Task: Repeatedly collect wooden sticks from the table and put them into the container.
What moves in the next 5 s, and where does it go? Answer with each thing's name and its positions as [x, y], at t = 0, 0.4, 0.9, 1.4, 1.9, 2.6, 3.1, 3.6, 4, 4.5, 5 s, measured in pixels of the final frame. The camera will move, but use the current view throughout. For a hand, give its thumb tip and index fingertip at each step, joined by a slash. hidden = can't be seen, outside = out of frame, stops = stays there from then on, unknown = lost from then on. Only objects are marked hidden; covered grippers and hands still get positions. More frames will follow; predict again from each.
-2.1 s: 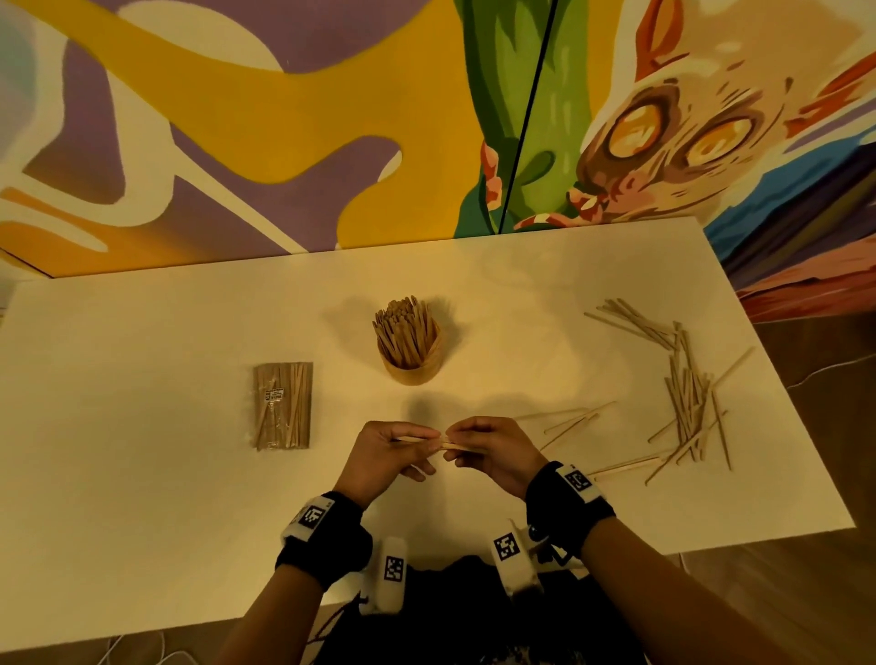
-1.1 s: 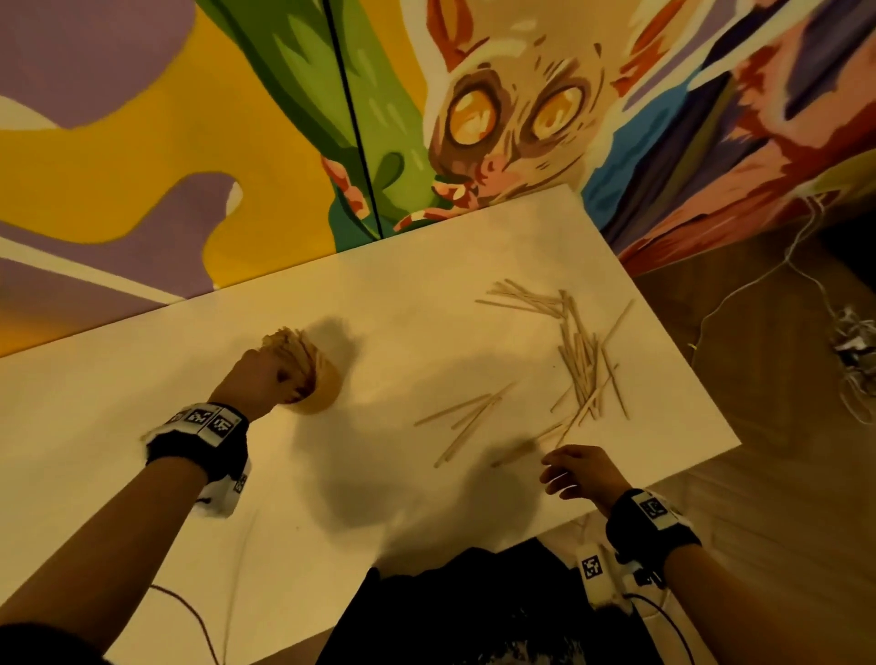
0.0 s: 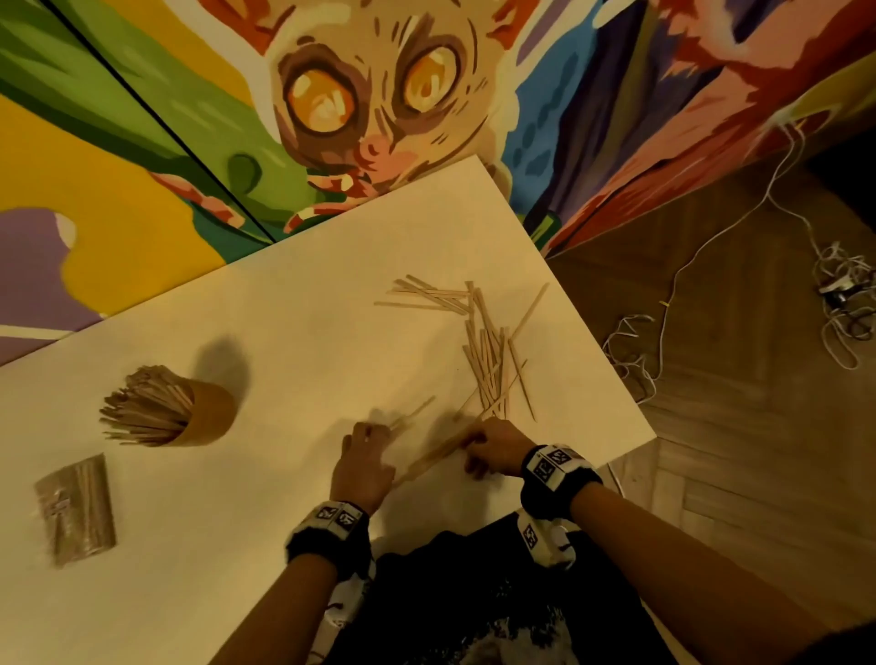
bunch of wooden sticks: [489, 361] [489, 361] [479, 363] [482, 354] [483, 365] [446, 376] [426, 412] [267, 448] [242, 474] [259, 473] [294, 483]
left hand: [388, 468]/[388, 436] [444, 448]/[428, 433] [450, 430]/[447, 418] [487, 402]/[454, 361] [472, 382]/[475, 362] [430, 382]/[442, 375] [437, 417]/[431, 408] [260, 419]/[263, 421] [230, 439]/[240, 439] [279, 479]/[279, 474] [307, 487]/[307, 451]
right hand: [477, 452]/[458, 458] [528, 378]/[536, 378] [484, 415]/[488, 418] [535, 396]/[535, 406] [540, 375]/[538, 405] [539, 394]/[536, 409] [435, 382]/[427, 401] [316, 459]/[332, 500] [252, 502]/[250, 523] [233, 453]/[252, 470] [273, 493]/[278, 492]

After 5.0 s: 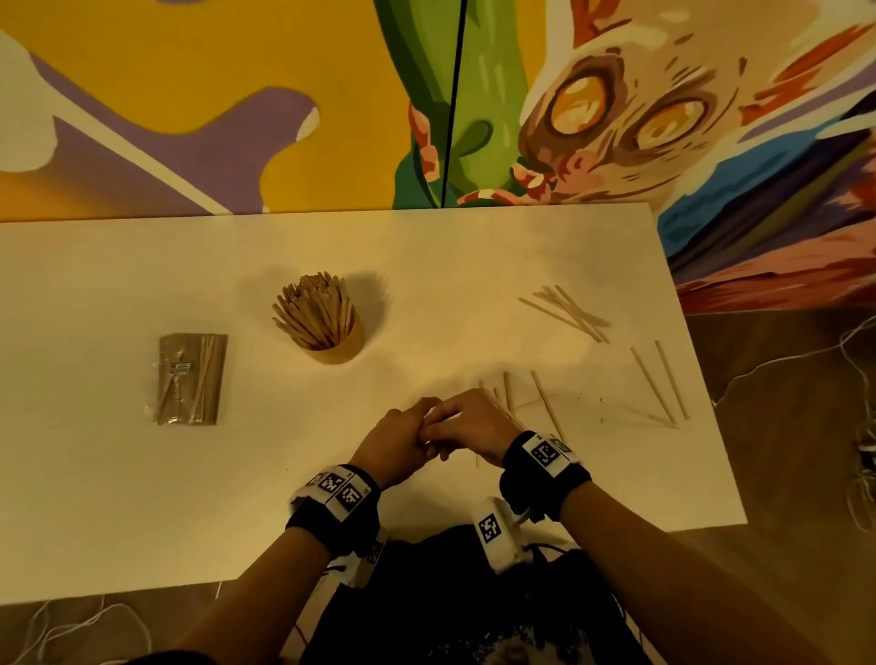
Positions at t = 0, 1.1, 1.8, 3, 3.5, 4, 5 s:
bunch of wooden sticks: [427, 433] [313, 314] [341, 301] hidden hidden hidden hidden
bunch of wooden sticks: [567, 314] [567, 314] [567, 314] [567, 314] [554, 312] [505, 409] [540, 405]
left hand: [438, 441]/[442, 409] [298, 307]/[295, 310] [349, 298]/[338, 298] [554, 351]/[561, 339] [543, 302]/[547, 294] [509, 407]/[502, 405] [527, 412]/[531, 407]
right hand: [423, 435]/[423, 436] [528, 391]/[522, 388] [639, 413]/[652, 382] [581, 454]/[585, 410] [645, 492]/[637, 472] [590, 426]/[580, 422] [641, 452]/[628, 451]

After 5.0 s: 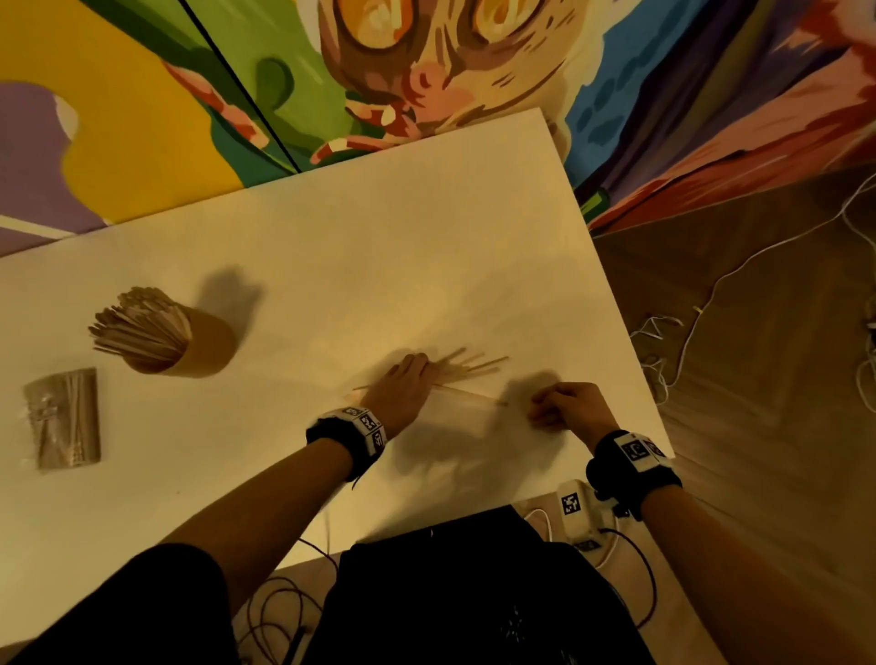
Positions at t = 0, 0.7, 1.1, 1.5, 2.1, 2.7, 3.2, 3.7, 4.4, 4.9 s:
bunch of wooden sticks: [438, 373] [434, 363] [337, 354] [339, 409] [199, 456] [204, 430] [211, 418] [273, 435] [295, 438] [184, 419]
single wooden stick: [472, 395] [472, 395] [472, 395] [472, 395] [432, 365] [201, 446] [156, 446] hidden hidden hidden
left hand: [418, 385]/[429, 376] [401, 374]/[420, 361] [340, 341]/[344, 347] [341, 393]/[347, 388] [202, 438]/[202, 438] [201, 417]/[216, 420] [209, 415]/[233, 427] [262, 447]/[269, 467] [300, 453]/[301, 444] [184, 361]/[181, 405]
right hand: [549, 404]/[534, 406] [539, 383]/[524, 386] [430, 391]/[422, 405] [381, 471]/[385, 490] [452, 366]/[452, 364] [254, 414]/[249, 422] [230, 426]/[224, 437] [274, 366]/[288, 390] [280, 409]/[300, 436] [270, 428]/[282, 492]

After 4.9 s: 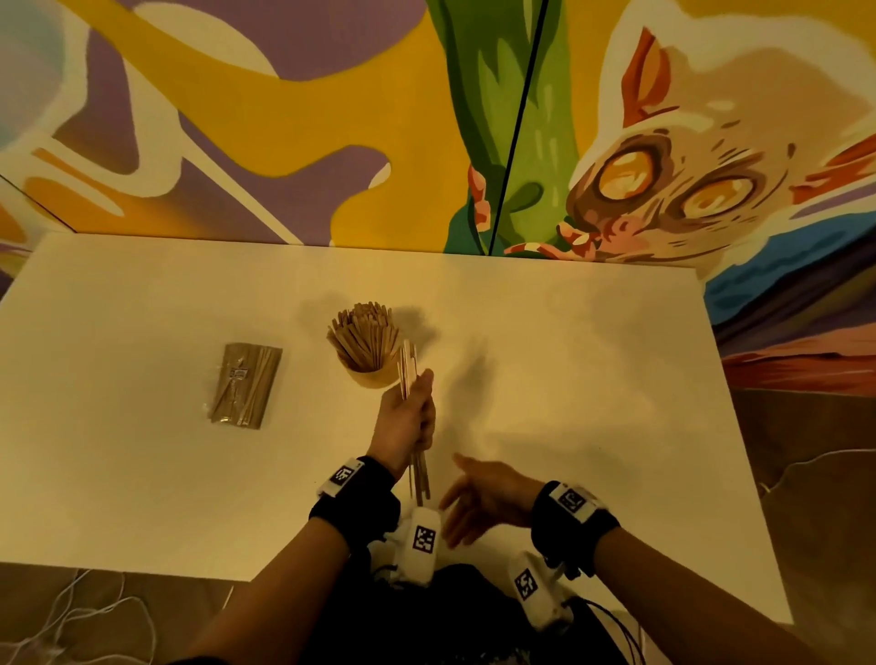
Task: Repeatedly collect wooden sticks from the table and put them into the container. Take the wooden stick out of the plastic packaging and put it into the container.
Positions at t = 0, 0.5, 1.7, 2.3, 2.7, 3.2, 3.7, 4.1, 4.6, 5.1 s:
clear plastic packet of wooden sticks: [245, 385] [245, 385] [245, 385] [245, 385] [245, 385] [245, 385] [245, 385] [248, 383] [252, 405] [271, 434]
bunch of wooden sticks: [415, 418] [419, 424] [468, 477] [499, 442] [457, 448] [333, 430] [373, 346] [358, 338] hidden hidden
left hand: [431, 373]/[421, 407] [432, 386]/[425, 420] [486, 482]/[469, 509] [505, 463]/[503, 463] [440, 420]/[452, 442] [333, 429]/[338, 422] [236, 386]/[240, 381] [230, 392]/[200, 382] [236, 407]/[236, 408] [230, 415]/[249, 417]
right hand: [452, 452]/[444, 513] [416, 460]/[417, 535] [440, 403]/[444, 437] [505, 392]/[536, 420] [478, 428]/[477, 450] [355, 422]/[353, 421] [389, 340]/[387, 340] [342, 354]/[357, 374] [354, 338]/[366, 326] [286, 412]/[286, 412]

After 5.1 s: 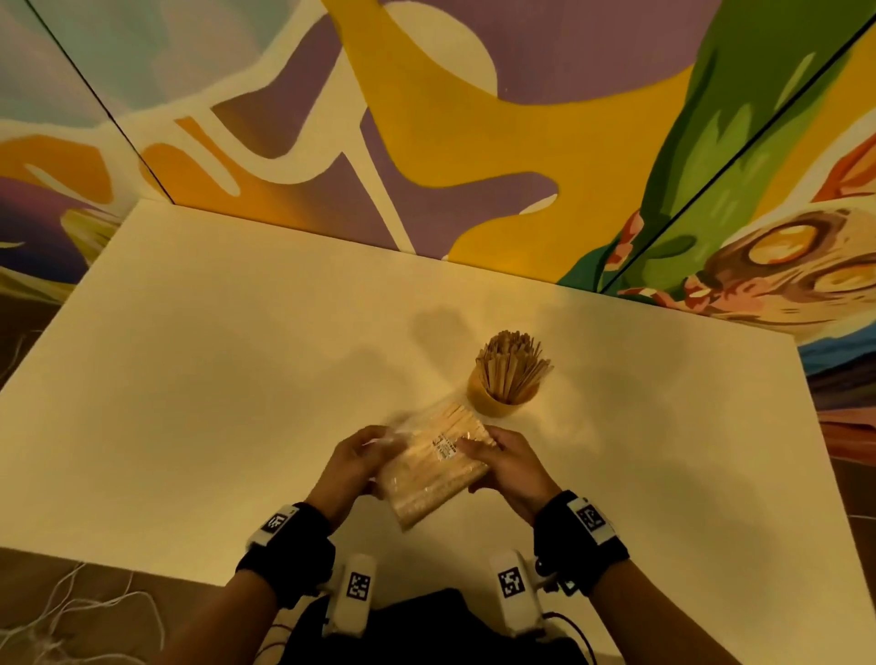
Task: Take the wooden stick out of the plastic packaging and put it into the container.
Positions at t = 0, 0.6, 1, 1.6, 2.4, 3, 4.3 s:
clear plastic packet of wooden sticks: [431, 462] [427, 434] [404, 443] [417, 449] [406, 463] [404, 468] [436, 461]
left hand: [408, 441]/[405, 441] [400, 414]/[409, 411] [360, 428]/[367, 424] [358, 432]/[361, 434] [351, 440]/[353, 440] [357, 437]/[357, 437] [409, 417]/[411, 429]
right hand: [457, 443]/[449, 441] [459, 453]/[422, 479] [520, 412]/[507, 416] [548, 414]/[549, 442] [523, 423]/[525, 429] [475, 467]/[471, 468] [466, 458]/[455, 441]

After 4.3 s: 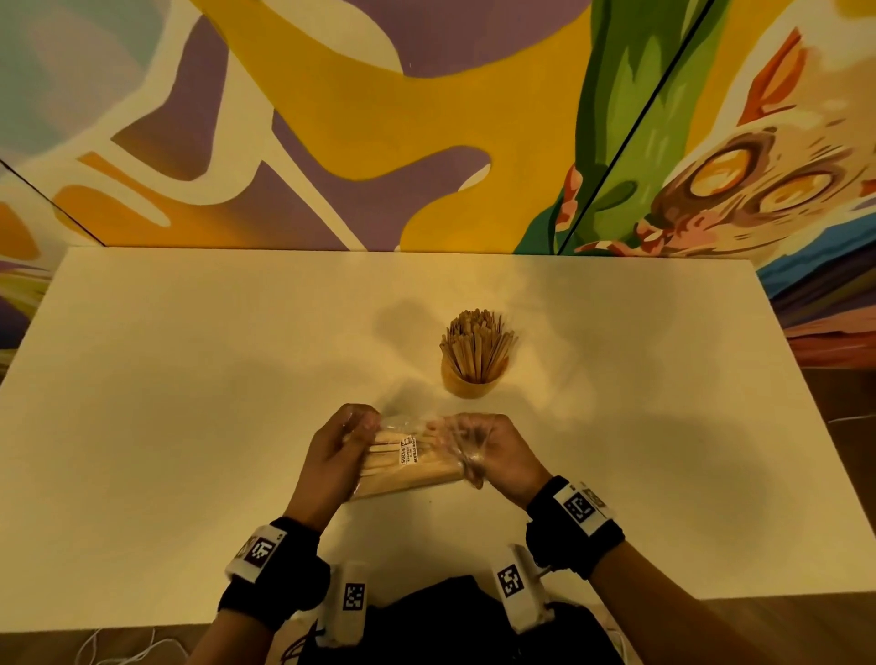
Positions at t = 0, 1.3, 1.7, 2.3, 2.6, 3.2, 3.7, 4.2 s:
clear plastic packet of wooden sticks: [408, 457] [393, 456] [353, 460] [345, 461] [338, 466] stops
bundle of pale wooden sticks: hidden [429, 430] [493, 422] [485, 479] [433, 485] [464, 463] [480, 442] [478, 424]
left hand: [375, 418]/[381, 429] [340, 426]/[353, 434] [291, 440]/[304, 444] [286, 479]/[256, 463] [384, 460]/[388, 466] [447, 446]/[455, 461] [481, 457]/[466, 464] [487, 440]/[464, 461]
right hand: [441, 447]/[428, 432] [466, 427]/[463, 425] [525, 412]/[522, 415] [513, 465]/[511, 472] [459, 464]/[460, 471] [471, 418]/[483, 444] [475, 393]/[494, 418] [466, 385]/[486, 411]

